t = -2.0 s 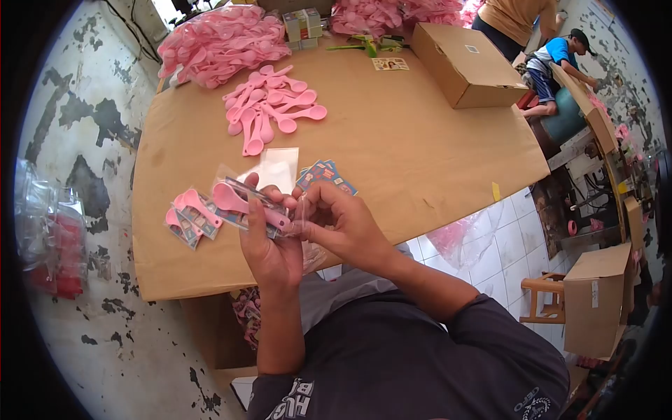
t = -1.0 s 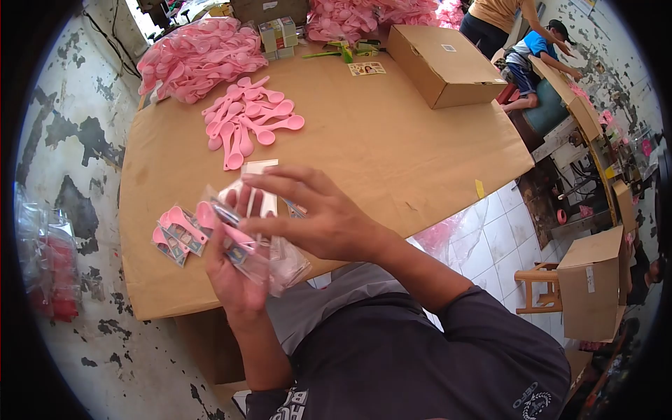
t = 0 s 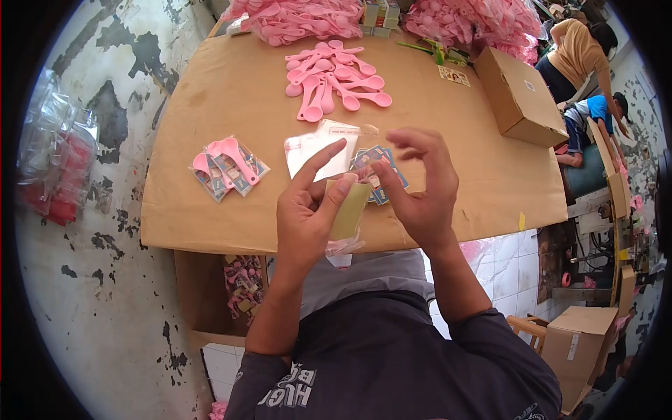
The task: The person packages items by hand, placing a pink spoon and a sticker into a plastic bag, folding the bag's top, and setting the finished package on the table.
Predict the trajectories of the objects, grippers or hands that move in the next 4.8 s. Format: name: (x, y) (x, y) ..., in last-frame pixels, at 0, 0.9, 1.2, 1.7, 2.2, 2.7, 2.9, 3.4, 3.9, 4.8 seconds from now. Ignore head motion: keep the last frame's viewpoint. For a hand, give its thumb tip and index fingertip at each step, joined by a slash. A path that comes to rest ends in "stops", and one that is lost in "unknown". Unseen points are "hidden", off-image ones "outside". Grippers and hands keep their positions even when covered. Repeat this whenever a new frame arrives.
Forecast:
clear bag with pink spoon and sticker: (349, 208) (360, 209) (357, 196) (355, 204) (365, 218) (354, 209) (337, 195) (279, 123) (243, 147) (232, 140)
blue picture sticker: (376, 170) (376, 170) (376, 170) (376, 170) (376, 170) (376, 170) (376, 170) (376, 170) (381, 170) (408, 145)
left hand: (349, 172)/(344, 142) (371, 180)/(366, 156) (355, 167)/(357, 154) (338, 174)/(339, 161) (337, 190)/(339, 183) (361, 208)/(345, 171) (340, 210)/(335, 183) (280, 127)/(282, 100) (237, 173)/(247, 154) (299, 173)/(292, 174)
right hand: (379, 157)/(395, 119) (469, 116)/(471, 120) (400, 163)/(390, 159) (377, 172)/(369, 170) (394, 182)/(386, 183) (383, 199)/(383, 172) (372, 198)/(377, 174) (402, 169)/(406, 169) (383, 174)/(404, 164) (419, 143)/(420, 157)

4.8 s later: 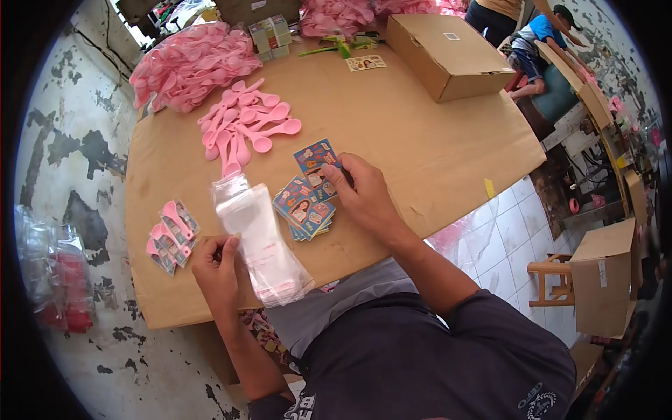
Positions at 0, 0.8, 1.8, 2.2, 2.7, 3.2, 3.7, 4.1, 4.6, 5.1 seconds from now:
blue picture sticker: (320, 168) (237, 244) (275, 232) (266, 226) (241, 225) (242, 219) (245, 253) (229, 250) (196, 265) (206, 269)
clear plastic bag: (257, 236) (196, 253) (243, 229) (254, 225) (241, 229) (257, 220) (261, 251) (252, 252) (202, 267) (217, 271)
pink plastic spoon: (253, 136) (253, 136) (253, 136) (253, 136) (253, 136) (253, 136) (253, 136) (253, 136) (253, 136) (237, 122)
left hand: (234, 236)/(230, 237) (190, 245)/(191, 235) (225, 221)/(226, 205) (241, 227)/(240, 210) (243, 234)/(238, 215) (255, 232)/(259, 220) (206, 240)/(197, 202) (209, 242)/(213, 206) (169, 255)/(174, 235) (188, 258)/(196, 237)
right hand: (328, 164)/(339, 174) (257, 248)/(259, 240) (287, 230)/(284, 223) (289, 219)/(289, 211) (268, 229)/(277, 236) (265, 219)/(265, 224) (261, 255)/(268, 250) (251, 248)/(261, 209) (250, 147)/(244, 140) (232, 119)/(229, 113)

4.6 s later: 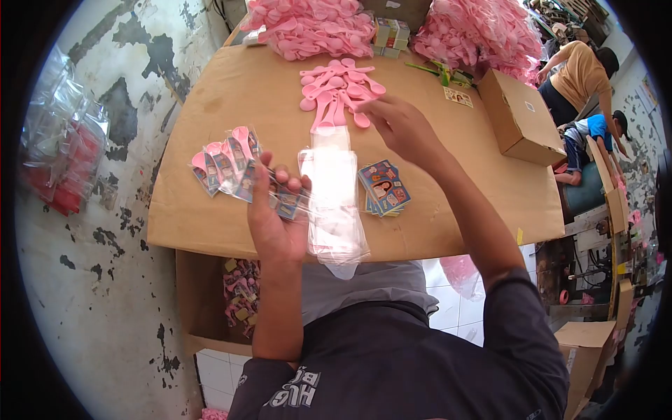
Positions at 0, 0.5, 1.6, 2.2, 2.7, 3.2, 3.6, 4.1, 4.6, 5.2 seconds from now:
blue picture sticker: (268, 192) (280, 199) (313, 187) (322, 201) (374, 208) (375, 234) (396, 243) (402, 236) (373, 235) (387, 237)
clear plastic bag: (276, 196) (292, 206) (326, 194) (332, 209) (378, 219) (376, 231) (396, 235) (402, 229) (375, 224) (387, 230)
pink plastic spoon: (355, 110) (347, 91) (330, 201) (309, 185) (369, 194) hidden hidden hidden hidden hidden
left hand: (252, 167)/(264, 152) (276, 178)/(286, 164) (289, 168)/(297, 144) (295, 174)/(306, 152) (337, 174)/(369, 161) (359, 203)/(361, 184) (383, 212)/(368, 173) (390, 218)/(382, 176) (376, 207)/(363, 165) (388, 218)/(382, 172)
right hand: (369, 115)/(365, 108) (345, 86)/(344, 80) (374, 217)/(375, 210) (374, 250)/(375, 243) (386, 224)/(382, 212) (372, 226)/(385, 159) (397, 192)/(408, 171) (412, 178)/(422, 166) (401, 183)/(402, 165) (404, 181)/(408, 168)

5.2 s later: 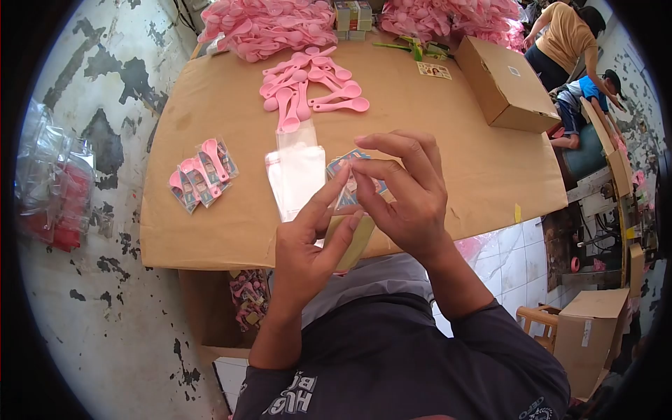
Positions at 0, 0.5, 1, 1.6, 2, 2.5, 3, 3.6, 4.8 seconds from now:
blue picture sticker: (349, 239) (341, 232) (338, 220) (347, 223) (337, 216) (232, 189) (227, 178) (213, 170) (213, 170)
clear plastic bag: (349, 231) (342, 228) (338, 216) (347, 221) (337, 214) (234, 187) (227, 178) (213, 170) (213, 170)
pink plastic spoon: hidden hidden hidden hidden hidden (238, 181) (225, 175) (213, 165) (213, 165)
blue picture sticker: (355, 178) (355, 178) (355, 178) (355, 178) (355, 178) (355, 178) (355, 178) (355, 178) (309, 175)
left hand: (351, 217)/(338, 167) (340, 210)/(334, 179) (317, 199)/(321, 185) (312, 209)/(317, 205) (327, 222)/(324, 195) (230, 198)/(225, 191) (212, 201)/(223, 190) (284, 191)/(272, 202) (267, 192)/(274, 198)
right hand: (363, 174)/(362, 161) (437, 125)/(446, 121) (351, 188)/(346, 181) (372, 193)/(368, 196) (348, 192)/(349, 171) (430, 123)/(437, 99) (405, 173)/(401, 164) (377, 171)/(390, 160) (322, 172)/(324, 180)

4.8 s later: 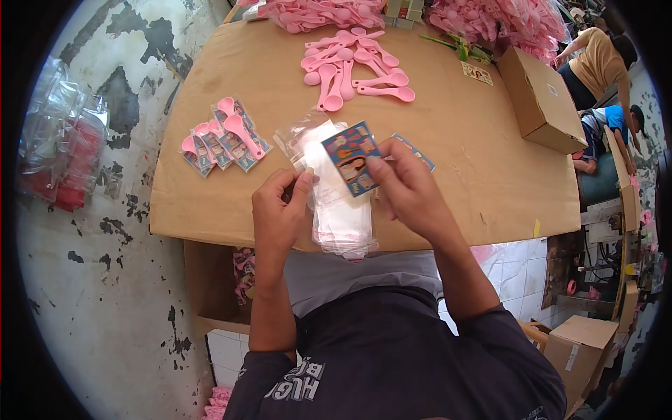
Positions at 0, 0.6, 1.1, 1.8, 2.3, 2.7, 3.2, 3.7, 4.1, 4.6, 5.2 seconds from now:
blue picture sticker: (355, 159) (354, 177) (357, 181) (365, 172) (350, 166) (351, 186) (349, 194) (370, 218) (370, 216) (351, 227) (319, 212)
clear plastic bag: (332, 189) (297, 166) (323, 172) (350, 171) (351, 166) (353, 186) (352, 198) (364, 220) (360, 216) (347, 225) (328, 218)
left hand: (305, 170)/(309, 177) (287, 156)/(287, 150) (322, 162)/(325, 149) (338, 167)/(330, 146) (364, 185)/(353, 156) (305, 165)/(308, 125) (321, 169)/(295, 120) (296, 187)/(266, 133) (295, 183)/(273, 127) (306, 203)/(297, 141) (280, 190)/(271, 142)
right hand: (372, 159)/(371, 167) (379, 169)/(372, 167) (378, 171)/(368, 166) (398, 168)/(399, 166) (389, 160)/(393, 157) (382, 177)/(390, 175) (368, 195)/(358, 183) (369, 206)/(372, 204) (372, 218)/(375, 217) (341, 219)/(361, 197) (324, 216)/(345, 188)

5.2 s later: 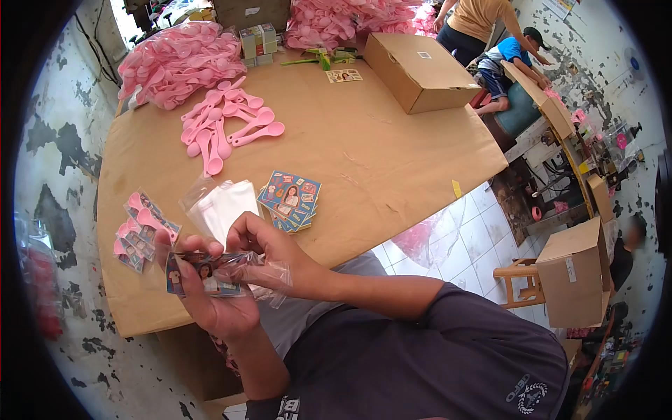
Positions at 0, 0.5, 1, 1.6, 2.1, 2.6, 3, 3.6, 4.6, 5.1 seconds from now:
blue picture sticker: (205, 275) (197, 263) (186, 257) (161, 285) (163, 281) (167, 281) (166, 279) (170, 269) (168, 268) (168, 276)
clear plastic bag: (227, 274) (223, 269) (204, 262) (180, 286) (183, 283) (186, 284) (184, 282) (187, 275) (186, 274) (185, 280)
left hand: (176, 267)/(160, 230) (186, 255)/(174, 217) (174, 243)/(170, 216) (143, 272)/(140, 251) (147, 268)/(145, 246) (151, 270)/(149, 249) (151, 268)/(151, 245) (157, 256)/(156, 236) (153, 255)/(153, 234) (155, 264)/(154, 243)
right hand: (222, 274)/(234, 243) (222, 273)/(232, 236) (235, 271)/(226, 248) (333, 152)/(334, 135) (359, 152)/(369, 111) (368, 114)/(369, 120) (415, 139)/(406, 142) (347, 271)/(346, 258) unknown

